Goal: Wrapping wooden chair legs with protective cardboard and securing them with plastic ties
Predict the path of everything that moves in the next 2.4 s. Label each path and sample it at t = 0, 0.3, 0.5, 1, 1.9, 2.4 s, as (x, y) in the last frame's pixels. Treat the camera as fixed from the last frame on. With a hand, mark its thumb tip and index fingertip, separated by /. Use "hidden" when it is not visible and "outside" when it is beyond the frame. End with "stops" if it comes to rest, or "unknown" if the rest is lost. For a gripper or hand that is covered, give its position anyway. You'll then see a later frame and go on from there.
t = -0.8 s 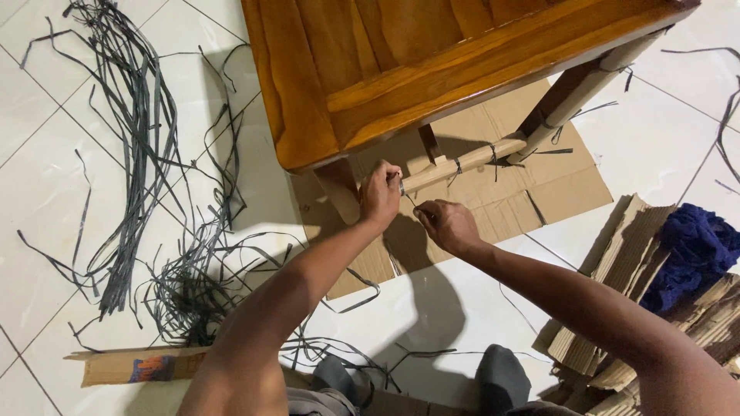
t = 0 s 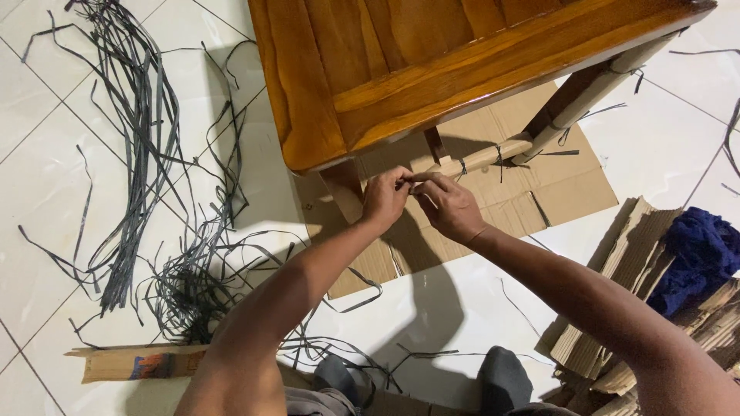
right hand: (419, 194)/(418, 193) (423, 189)/(424, 186) (422, 187)/(427, 181) (421, 194)/(420, 193) (419, 193)/(418, 196) (423, 189)/(423, 192)

